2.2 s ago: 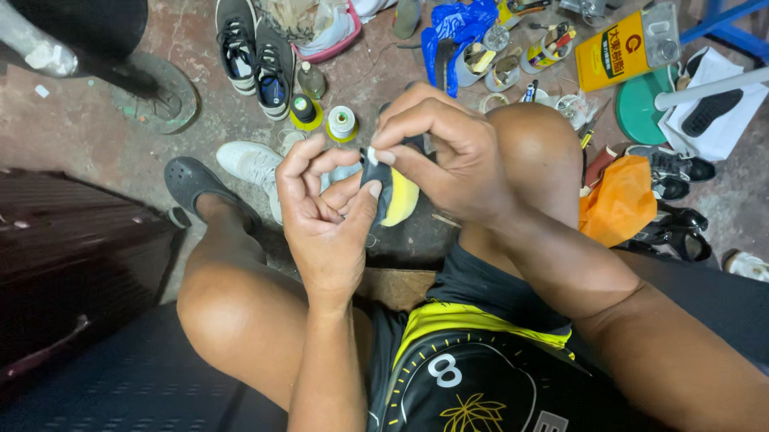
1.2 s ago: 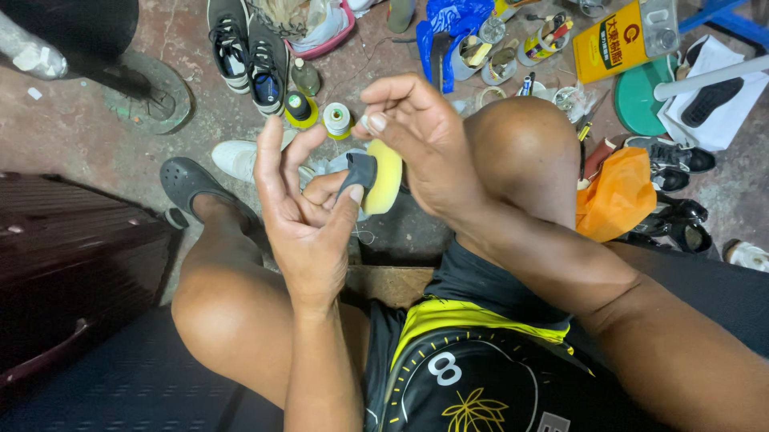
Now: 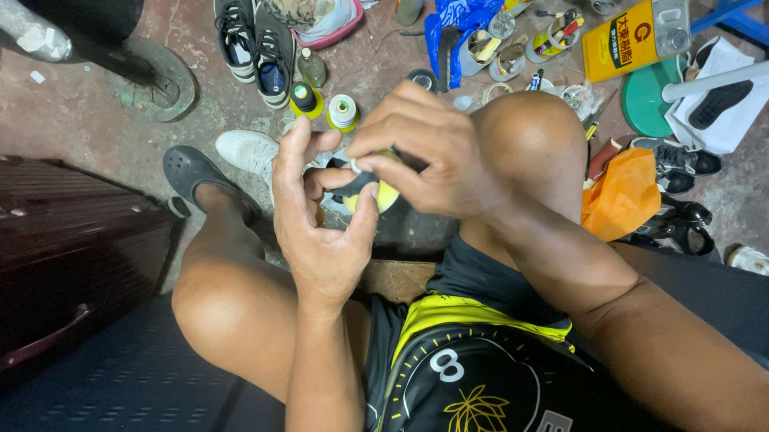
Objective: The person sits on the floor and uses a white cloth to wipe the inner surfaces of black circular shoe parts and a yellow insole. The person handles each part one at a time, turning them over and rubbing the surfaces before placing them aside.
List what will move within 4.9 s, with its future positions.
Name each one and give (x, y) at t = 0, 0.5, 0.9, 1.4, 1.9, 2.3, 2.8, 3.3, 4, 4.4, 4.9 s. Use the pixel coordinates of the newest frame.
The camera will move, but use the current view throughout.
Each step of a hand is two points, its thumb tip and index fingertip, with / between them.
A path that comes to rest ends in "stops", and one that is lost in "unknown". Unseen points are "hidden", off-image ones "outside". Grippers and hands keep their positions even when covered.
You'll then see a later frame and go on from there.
yellow and black round sponge pad: (368, 185) (371, 188) (370, 201) (367, 201) (380, 193) (370, 195) (378, 206) (379, 209) (376, 197) (365, 178) (365, 178)
small white cloth wad: (356, 166) (373, 129) (364, 132) (359, 164) (352, 193) (353, 172) (360, 158) (359, 152) (359, 149) (383, 107) (429, 66)
left hand: (369, 190)/(301, 130) (369, 203)/(284, 132) (369, 205)/(287, 135) (369, 201)/(297, 135) (367, 202)/(299, 132) (365, 201)/(294, 138) (366, 217)/(290, 143) (365, 222)/(290, 144) (374, 200)/(326, 132) (306, 167)/(290, 137) (350, 150)/(348, 155)
right hand: (358, 166)/(353, 149) (380, 124)/(374, 102) (371, 131)/(372, 113) (363, 163)/(367, 166) (360, 185)/(352, 170) (368, 171)/(355, 154) (365, 154)/(349, 135) (368, 149)/(356, 125) (369, 139)/(355, 129) (399, 101)/(387, 85) (443, 53)/(448, 66)

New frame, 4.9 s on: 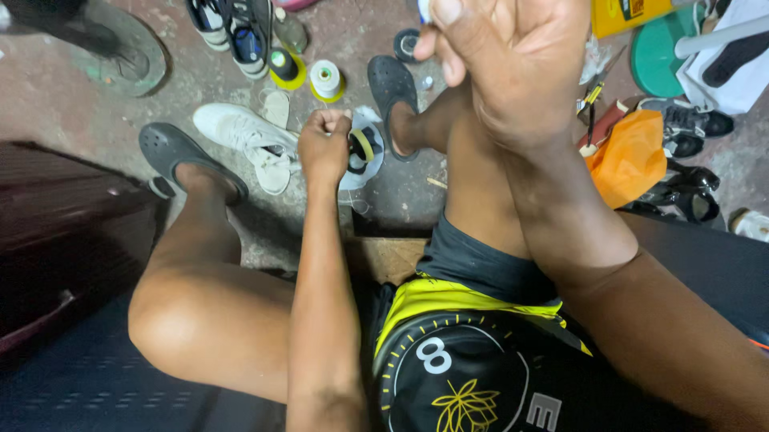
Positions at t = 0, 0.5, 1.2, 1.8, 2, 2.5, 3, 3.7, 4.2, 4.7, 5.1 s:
yellow and black round sponge pad: (362, 146) (361, 136) (335, 48) (407, 183) (402, 191) (398, 199) (392, 199) (364, 203) (363, 212) (350, 211) (352, 213)
small white cloth wad: (427, 10) outside outside (462, 128) (411, 172) (397, 181) (388, 188) (365, 202) (356, 201) (353, 230) (355, 229)
left hand: (344, 117)/(342, 122) (374, 149)/(353, 148) (316, 79)/(327, 73) (355, 194)/(359, 132) (362, 202)/(346, 145) (379, 218)/(349, 204) (355, 201)/(339, 182) (331, 203)/(328, 196) (333, 199)/(337, 196) (325, 197)/(334, 195) (317, 193)/(329, 196)
right hand: outside/(450, 10) outside outside (452, 136)/(475, 111) (410, 172)/(415, 160) (393, 184)/(396, 167) (387, 189)/(389, 176) (371, 200)/(373, 188) (360, 204)/(366, 189) (366, 223)/(356, 220) (369, 224)/(363, 220)

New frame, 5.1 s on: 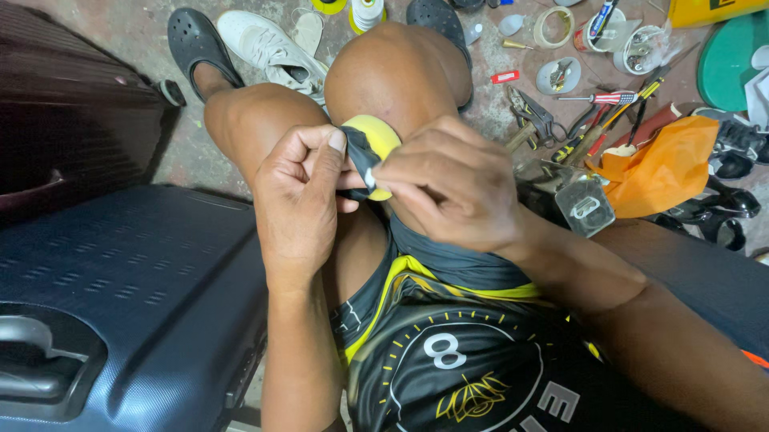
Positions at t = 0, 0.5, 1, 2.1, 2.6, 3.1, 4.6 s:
yellow and black round sponge pad: (369, 154) (364, 153) (363, 154) (360, 148) (365, 157) (361, 160) (376, 229)
small white cloth wad: (370, 179) (366, 166) (361, 156) (356, 172) (361, 152) (383, 149) (360, 199)
left hand: (335, 136)/(347, 142) (338, 138)/(352, 144) (342, 143)/(357, 148) (334, 145)/(356, 152) (331, 146)/(354, 153) (365, 183)/(348, 172) (370, 235)/(355, 227)
right hand: (385, 177)/(380, 169) (378, 166)/(380, 155) (371, 157)/(369, 143) (367, 170)/(363, 151) (377, 149)/(374, 136) (398, 148)/(398, 132) (372, 194)/(363, 186)

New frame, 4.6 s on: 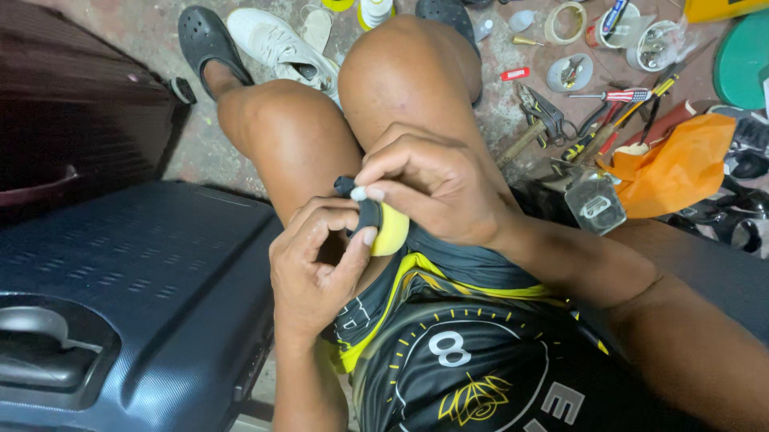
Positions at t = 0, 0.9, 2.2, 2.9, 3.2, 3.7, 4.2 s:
yellow and black round sponge pad: (376, 223) (368, 255) (313, 240) (297, 121) (308, 59) (326, 58) (392, 0)
small white cloth wad: (359, 193) hidden (478, 74) outside outside outside outside
left hand: (370, 229)/(355, 221) (354, 246)/(346, 236) (257, 273)/(279, 256) (211, 118)/(263, 86) (240, 61)/(254, 29) (301, 36)/(289, 18) (390, 3)/outside
right hand: (371, 188)/(363, 180) (364, 249)/(340, 246) (487, 69)/(493, 60) outside outside outside outside

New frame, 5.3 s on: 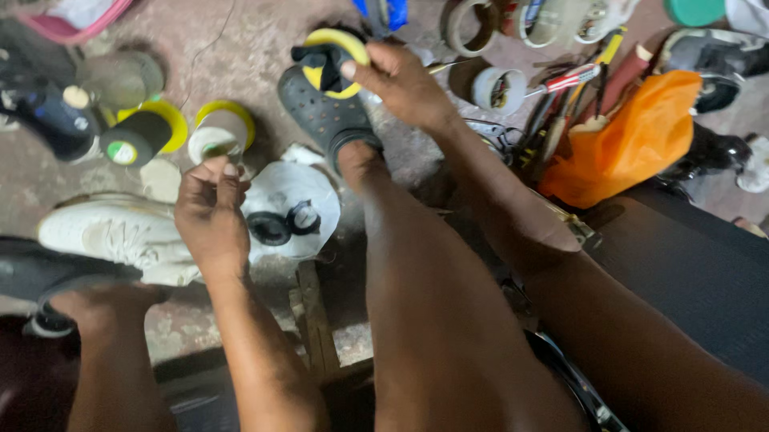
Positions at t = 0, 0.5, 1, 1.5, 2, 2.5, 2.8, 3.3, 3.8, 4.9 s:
small white cloth wad: hidden hidden hidden (392, 128) (378, 133) (374, 141) (374, 143) (373, 144) (369, 145) (362, 160)
black plastic ring: (304, 218) (304, 218) (304, 218) (304, 230) (293, 238) (293, 241) (342, 215) (302, 170) stops
small black round pad with pale rim: (268, 228) (268, 228) (268, 228) (268, 228) (268, 228) (268, 228) (268, 228) (268, 229) (257, 238) (257, 244)
left hand: (227, 169)/(225, 164) (272, 211)/(263, 212) (296, 228)/(277, 224) (297, 228)/(279, 219) (282, 242)/(273, 233) (282, 216)/(298, 208) (337, 209)/(340, 211) (292, 226)/(272, 238) (245, 254)/(248, 238) (276, 239)/(259, 243)
right hand: (345, 72)/(361, 83) (353, 60)/(368, 43) (386, 42)/(387, 55) (393, 135)/(384, 126) (382, 130)/(375, 131) (382, 144)/(373, 138) (377, 148)/(370, 139) (377, 147)/(370, 142) (375, 148)/(369, 143) (364, 157)/(358, 156)

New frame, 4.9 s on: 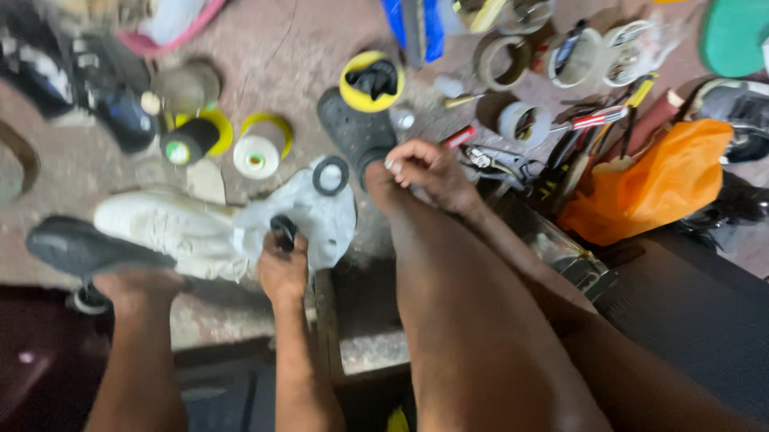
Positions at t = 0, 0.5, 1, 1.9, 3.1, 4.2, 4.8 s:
small white cloth wad: (393, 167) (385, 163) (386, 162) (385, 167) (386, 162) (384, 153) (382, 163)
black plastic ring: (330, 175) (330, 175) (330, 175) (330, 175) (330, 175) (335, 157) (324, 171)
small black round pad with pale rim: (282, 234) (303, 224) (310, 225) hidden (310, 255) hidden hidden
left hand: (301, 232)/(285, 233) (324, 228)/(302, 229) (320, 218)/(304, 231) (337, 216)/(301, 221) (311, 226)/(296, 232) (334, 180)/(300, 153) (333, 182)/(319, 186)

